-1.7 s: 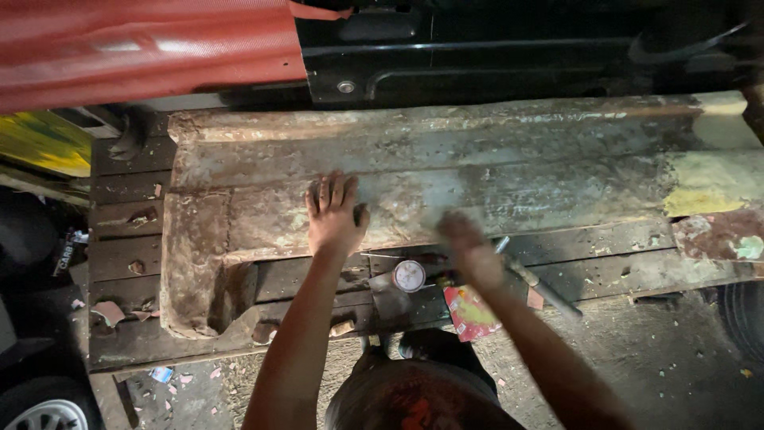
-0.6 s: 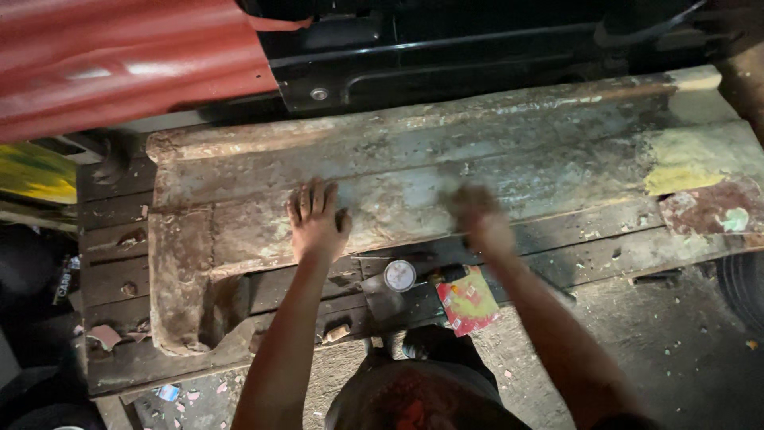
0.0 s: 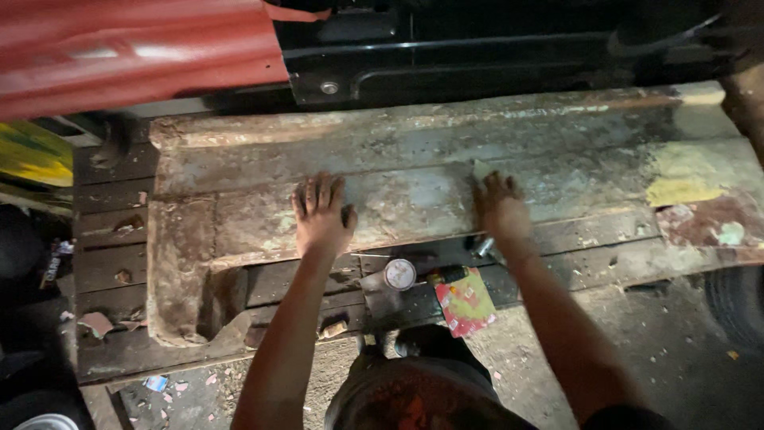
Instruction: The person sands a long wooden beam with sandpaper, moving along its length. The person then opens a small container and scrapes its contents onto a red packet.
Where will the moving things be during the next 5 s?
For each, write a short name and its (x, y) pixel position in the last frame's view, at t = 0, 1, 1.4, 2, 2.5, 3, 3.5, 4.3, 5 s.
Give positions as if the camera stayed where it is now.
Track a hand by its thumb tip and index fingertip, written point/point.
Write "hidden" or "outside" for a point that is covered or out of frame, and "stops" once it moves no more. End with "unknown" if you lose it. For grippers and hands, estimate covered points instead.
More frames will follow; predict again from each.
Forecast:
piece of sandpaper: (487, 174) (552, 188) (549, 172) (558, 157) (551, 164) (495, 167) (487, 165) (444, 145) (503, 144)
left hand: (353, 211)/(338, 178) (435, 210)/(430, 174) (442, 199)/(438, 166) (424, 197)/(411, 171) (425, 199)/(413, 172) (415, 193)/(395, 166) (409, 190)/(386, 169) (399, 183)/(384, 158) (418, 174)/(395, 156)
right hand: (472, 208)/(469, 180) (543, 209)/(538, 189) (550, 194)/(561, 171) (555, 160)/(554, 160) (539, 177)/(530, 176) (488, 184)/(485, 171) (480, 185)/(473, 184) (447, 161)/(449, 155) (500, 153)/(501, 159)

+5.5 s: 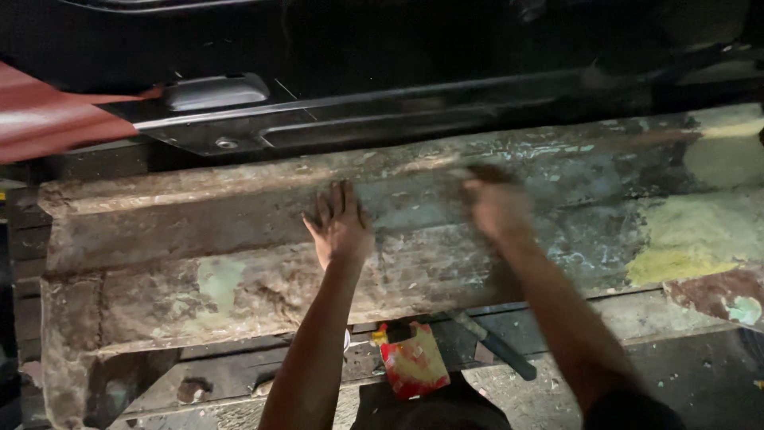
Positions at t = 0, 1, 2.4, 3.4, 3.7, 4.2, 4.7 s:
piece of sandpaper: (475, 174) (426, 176) (406, 149) (343, 181) (388, 171) (436, 172) (473, 180)
left hand: (363, 211)/(344, 181) (359, 208)/(343, 178) (275, 207)/(254, 179) (288, 206)/(270, 181) (292, 208)/(270, 180) (289, 208)/(270, 180) (282, 206)/(263, 179)
right hand: (476, 188)/(472, 181) (426, 192)/(422, 184) (403, 172)/(412, 149) (336, 195)/(339, 188) (382, 184)/(388, 186) (423, 183)/(434, 183) (465, 202)/(469, 208)

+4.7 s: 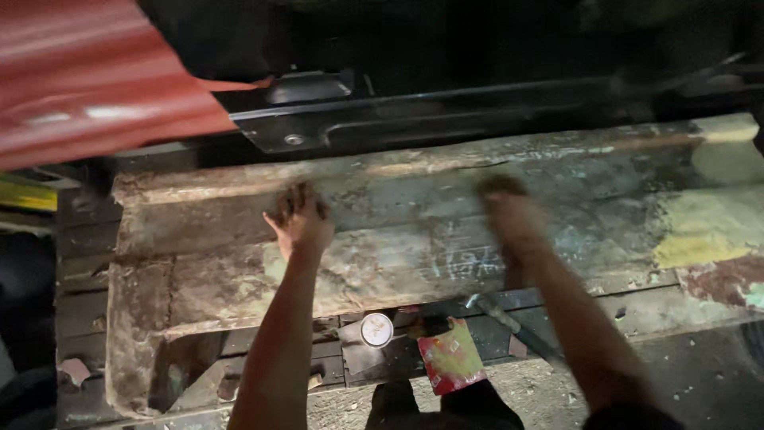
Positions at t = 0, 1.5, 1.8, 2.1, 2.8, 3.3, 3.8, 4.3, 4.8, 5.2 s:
piece of sandpaper: (497, 185) (574, 175) (535, 171) (641, 160) (601, 171) (625, 157) (641, 155) (634, 154) (628, 149) (521, 199)
left hand: (323, 208)/(305, 183) (448, 211)/(433, 183) (510, 197)/(490, 162) (502, 199)/(482, 165) (528, 198)/(512, 162) (553, 195)/(543, 163) (553, 191)/(544, 162) (549, 192)/(540, 164) (496, 192)/(486, 161) (439, 211)/(429, 188)
right hand: (490, 205)/(493, 212) (559, 193)/(549, 185) (550, 196)/(543, 197) (623, 170)/(619, 167) (594, 181)/(593, 185) (615, 174)/(616, 191) (630, 177)/(627, 182) (629, 170)/(628, 178) (613, 165)/(609, 169) (535, 221)/(527, 209)

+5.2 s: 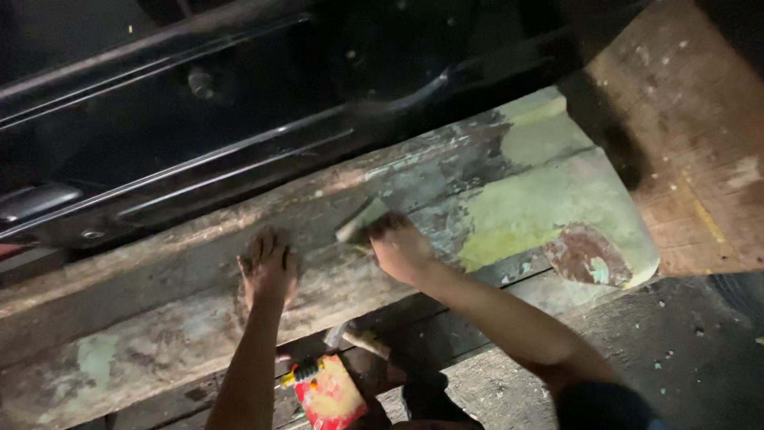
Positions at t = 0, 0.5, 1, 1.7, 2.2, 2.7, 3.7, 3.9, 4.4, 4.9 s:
piece of sandpaper: (364, 223) (366, 258) (352, 281) (380, 261) (327, 289) (322, 276) (334, 288) (336, 251) (344, 244) (367, 245)
left hand: (294, 253)/(282, 232) (309, 246)/(298, 226) (292, 303)/(276, 265) (292, 296)/(284, 264) (293, 294)/(284, 265) (293, 294)/(284, 264) (287, 297)/(278, 267) (283, 299)/(276, 269) (284, 300)/(276, 270) (282, 301)/(263, 269)
right hand: (382, 242)/(376, 231) (376, 276)/(380, 261) (355, 306)/(349, 283) (370, 276)/(368, 253) (327, 305)/(322, 283) (314, 300)/(308, 277) (324, 313)/(318, 285) (326, 275)/(325, 248) (333, 265)/(334, 240) (356, 262)/(357, 235)

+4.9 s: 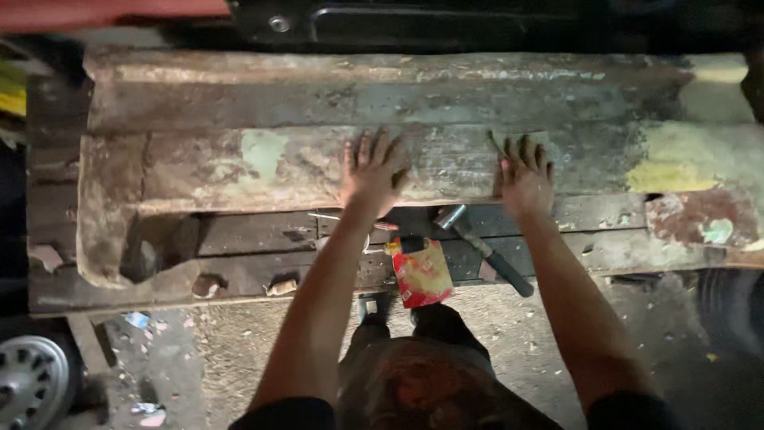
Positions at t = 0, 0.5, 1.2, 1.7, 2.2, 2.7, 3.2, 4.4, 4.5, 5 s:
piece of sandpaper: (517, 146) (504, 146) (480, 175) (471, 169) (493, 219) (478, 234) (476, 220) (481, 225) stops
yellow and black screwdriver: (406, 245) (406, 245) (406, 245) (406, 245) (406, 245) (406, 245) (406, 245) (400, 248) (400, 248) (433, 236)
left hand: (408, 174)/(399, 136) (392, 176)/(381, 134) (390, 188)/(378, 147) (374, 195)/(369, 156) (373, 229)/(365, 198) (375, 246)/(368, 232) (373, 265)/(368, 254) (386, 257)/(370, 242) (386, 256)/(370, 240) (392, 261)/(385, 247)
right hand: (500, 159)/(506, 133) (484, 159)/(489, 134) (476, 196)/(472, 172) (477, 186)/(473, 163) (506, 213)/(504, 207) (487, 235)/(484, 231) (462, 250)/(466, 222) (409, 250)/(409, 226) (411, 250)/(411, 228) (438, 245)/(449, 228)

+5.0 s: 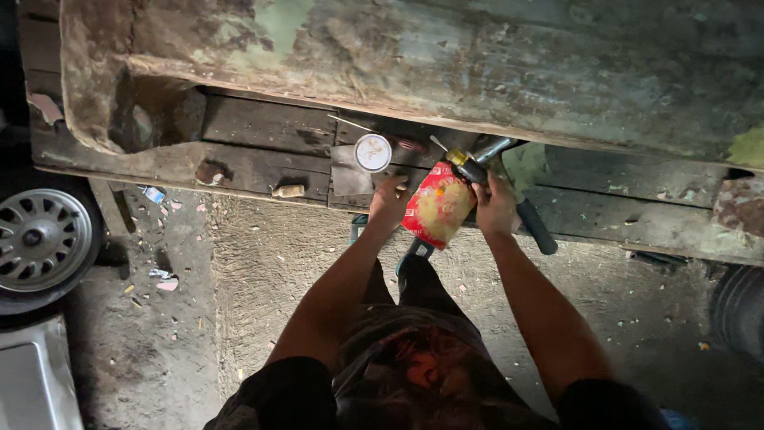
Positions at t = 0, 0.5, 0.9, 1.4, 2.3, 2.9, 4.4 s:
red and yellow packet: (438, 205) (438, 206) (440, 205) (427, 200) (416, 187) (418, 188) (420, 192)
left hand: (413, 185)/(408, 169) (415, 188)/(411, 175) (417, 186)/(415, 174) (401, 184)/(405, 172) (396, 185)/(395, 161) (399, 185)/(398, 163) (379, 176)/(367, 129)
right hand: (468, 178)/(485, 161) (474, 184)/(490, 162) (469, 198)/(481, 185) (445, 194)/(457, 173) (422, 187)/(437, 161) (430, 190)/(435, 165) (381, 178)/(395, 133)

